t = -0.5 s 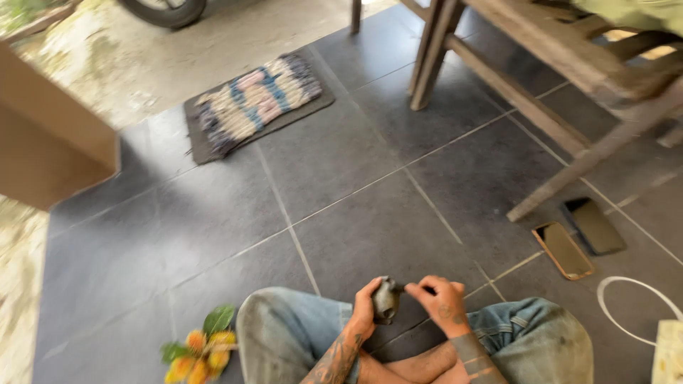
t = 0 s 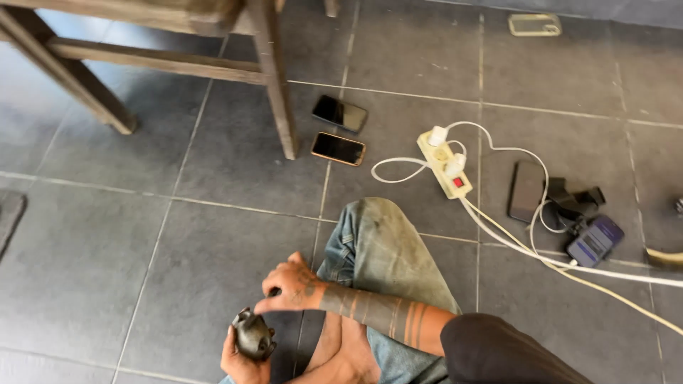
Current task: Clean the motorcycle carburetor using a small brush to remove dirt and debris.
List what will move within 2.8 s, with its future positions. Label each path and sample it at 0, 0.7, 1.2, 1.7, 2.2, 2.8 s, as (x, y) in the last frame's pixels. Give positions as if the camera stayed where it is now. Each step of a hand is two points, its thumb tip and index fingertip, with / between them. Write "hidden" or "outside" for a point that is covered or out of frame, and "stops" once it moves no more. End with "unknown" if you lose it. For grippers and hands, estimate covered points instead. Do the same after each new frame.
left hand: (229, 327)/(244, 312) (232, 328)/(248, 311) (230, 328)/(246, 312) (239, 328)/(249, 316) (245, 326)/(259, 302) (243, 322)/(264, 312)

